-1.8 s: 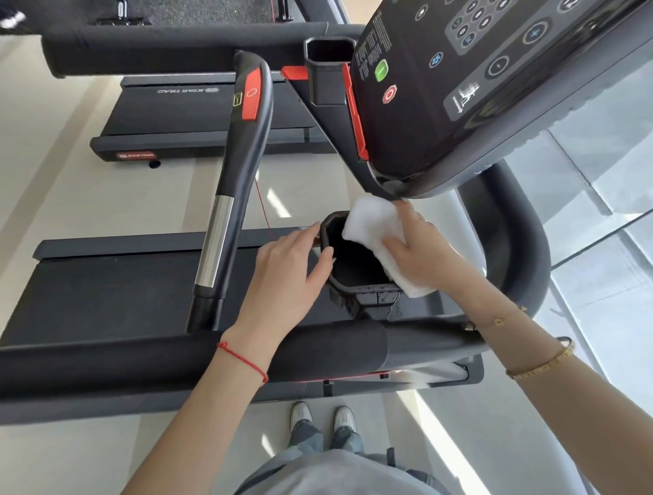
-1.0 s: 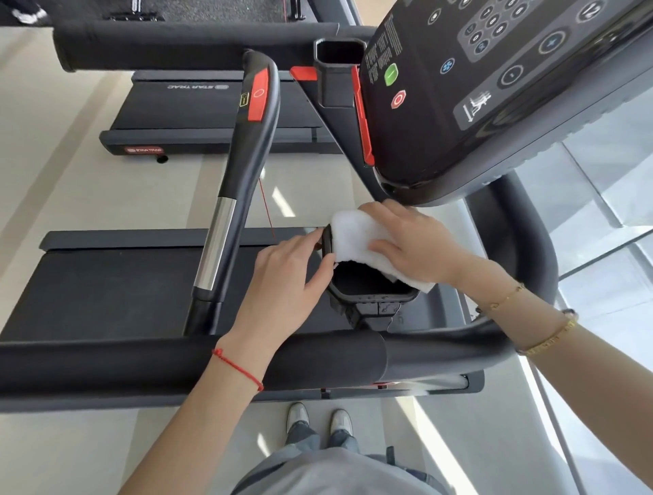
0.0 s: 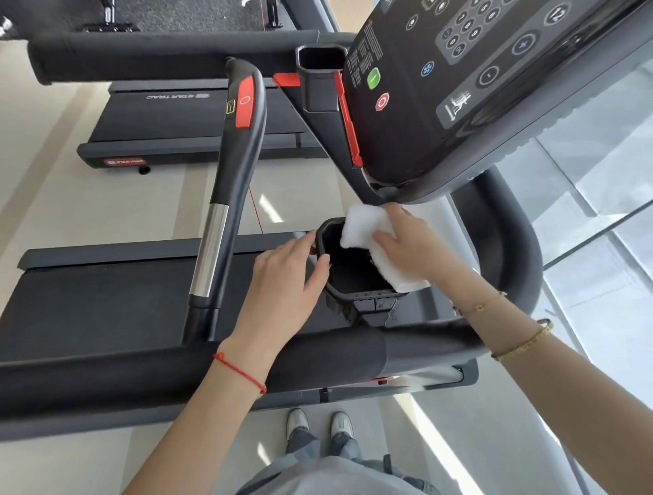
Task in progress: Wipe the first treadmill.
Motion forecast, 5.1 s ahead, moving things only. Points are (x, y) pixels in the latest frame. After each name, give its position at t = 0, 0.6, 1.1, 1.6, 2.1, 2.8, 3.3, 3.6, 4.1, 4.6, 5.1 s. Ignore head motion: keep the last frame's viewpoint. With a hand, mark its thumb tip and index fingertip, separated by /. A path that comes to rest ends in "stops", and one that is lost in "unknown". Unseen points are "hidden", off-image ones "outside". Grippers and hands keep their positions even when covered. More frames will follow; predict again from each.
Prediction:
white cleaning cloth: (379, 243) (354, 243) (359, 243) (387, 258) (389, 251) (359, 242) (362, 244) (373, 247) (389, 253) (343, 238) (353, 243)
left hand: (325, 255)/(319, 229) (323, 255)/(320, 242) (324, 254)/(317, 228) (327, 253)/(316, 217) (328, 253)/(323, 214) (327, 252)/(319, 215) stops
right hand: (380, 230)/(382, 211) (342, 224)/(328, 208) (358, 231)/(349, 201) (388, 256)/(400, 218) (385, 240)/(394, 231) (352, 223)/(342, 205) (362, 237)/(337, 202) (374, 241)/(366, 202) (388, 248)/(392, 216) (340, 229)/(327, 211) (353, 229)/(330, 201)

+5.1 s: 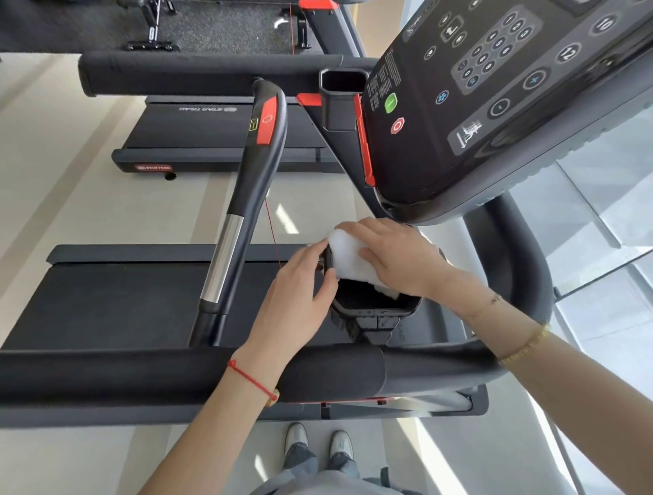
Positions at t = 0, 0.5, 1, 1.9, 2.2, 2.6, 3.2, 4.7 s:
white cleaning cloth: (360, 260) (391, 275) (426, 292) (381, 288) (407, 298) (349, 253) (369, 259) (383, 320)
left hand: (333, 267)/(327, 234) (333, 269)/(328, 236) (331, 268)/(327, 236) (317, 260)/(329, 237) (325, 265)/(331, 238) (329, 267)/(333, 252) stops
right hand: (361, 247)/(341, 218) (390, 274)/(407, 236) (436, 284)/(436, 292) (360, 313)/(350, 287) (423, 303)/(398, 287) (352, 250)/(340, 219) (367, 251)/(360, 222) (381, 333)/(363, 293)

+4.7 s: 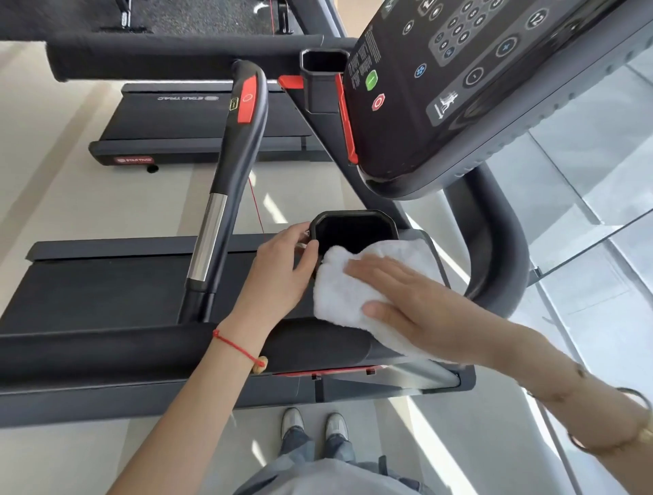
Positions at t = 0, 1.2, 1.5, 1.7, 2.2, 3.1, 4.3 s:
white cleaning cloth: (367, 289) (394, 224) (343, 233) (372, 239) (374, 243) (385, 255) (374, 244)
left hand: (313, 242)/(319, 223) (319, 245)/(316, 220) (319, 246)/(320, 226) (319, 245)/(317, 220) (320, 246)/(317, 220) (319, 245)/(320, 223) (322, 254)/(318, 229)
right hand: (365, 300)/(348, 264) (408, 218)/(400, 189) (337, 224)/(323, 192) (370, 224)/(356, 196) (374, 233)/(364, 196) (383, 253)/(394, 215) (372, 236)/(366, 192)

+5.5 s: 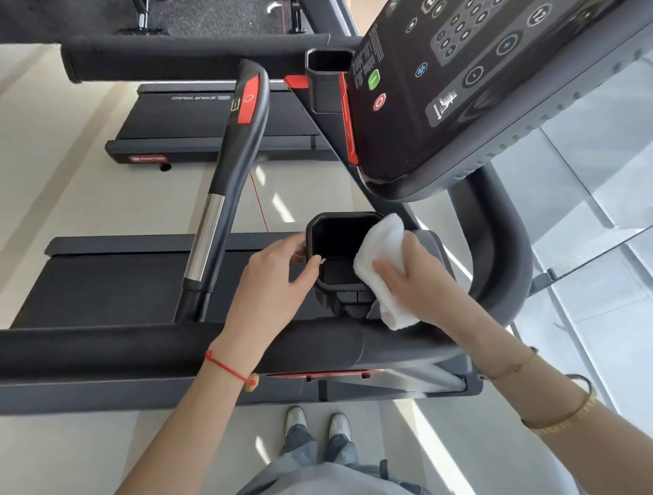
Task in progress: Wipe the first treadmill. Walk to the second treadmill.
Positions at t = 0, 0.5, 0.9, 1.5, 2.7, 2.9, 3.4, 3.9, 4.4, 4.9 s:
white cleaning cloth: (384, 265) (345, 241) (347, 240) (348, 243) (356, 285) (369, 303) (202, 334) outside outside outside
left hand: (317, 256)/(317, 237) (317, 256)/(314, 233) (317, 257)/(314, 238) (317, 256)/(313, 231) (287, 294)/(290, 267) (263, 312)/(267, 284) (98, 358)/(102, 331) outside outside outside
right hand: (373, 258)/(385, 247) (340, 229)/(316, 202) (334, 223)/(319, 199) (343, 230)/(324, 201) (340, 288)/(355, 286) (352, 321)/(336, 298) (165, 347)/(153, 314) outside outside outside

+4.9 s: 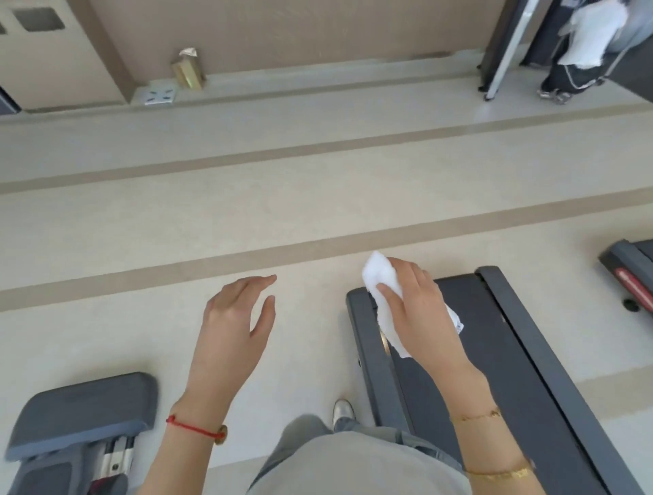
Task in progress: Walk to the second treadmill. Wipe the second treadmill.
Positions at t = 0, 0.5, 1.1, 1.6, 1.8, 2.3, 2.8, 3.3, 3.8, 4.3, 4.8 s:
white cleaning cloth: (400, 304) (378, 185) (417, 128) (512, 112) (548, 105) (631, 115) outside outside outside outside outside
left hand: (266, 303)/(272, 282) (291, 163)/(295, 153) (367, 86)/(374, 84) (482, 62)/(490, 62) (523, 59)/(531, 59) (629, 66)/(639, 69) outside outside outside outside outside
right hand: (385, 285)/(387, 268) (369, 173)/(370, 167) (417, 118)/(421, 117) (516, 104)/(521, 104) (552, 97)/(558, 97) (640, 107)/(648, 112) outside outside outside outside outside

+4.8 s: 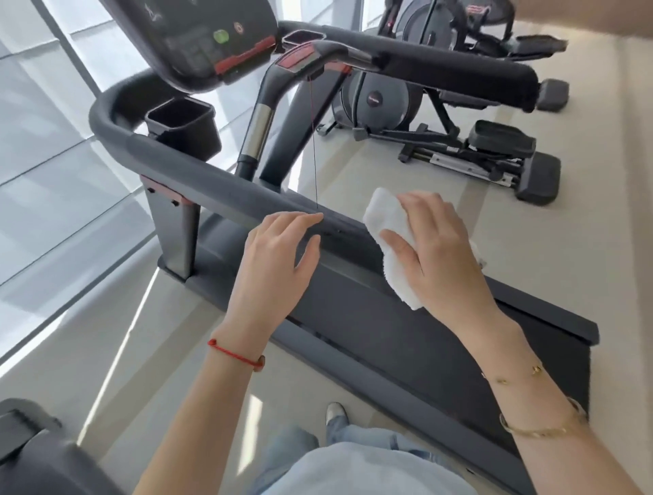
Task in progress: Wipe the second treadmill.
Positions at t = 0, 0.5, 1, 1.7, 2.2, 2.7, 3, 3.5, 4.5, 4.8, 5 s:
white cleaning cloth: (404, 247) (337, 231) (317, 224) (402, 262) (426, 281) (422, 282) (425, 288) (431, 285) (330, 235) (237, 193) (220, 187)
left hand: (312, 238)/(316, 216) (285, 197)/(294, 182) (277, 198)/(285, 202) (322, 217)/(333, 218) (385, 240)/(391, 242) (363, 234)/(368, 238) (351, 234)/(360, 231) (352, 235)/(362, 231) (263, 189)/(275, 185) (195, 160)/(208, 153) (177, 153)/(189, 152)
right hand: (388, 226)/(395, 203) (308, 203)/(320, 204) (294, 195)/(309, 211) (390, 229)/(398, 249) (424, 257)/(428, 262) (376, 277)/(400, 248) (386, 281)/(405, 249) (428, 252)/(432, 263) (297, 210)/(327, 208) (205, 171)/(238, 168) (194, 174)/(218, 163)

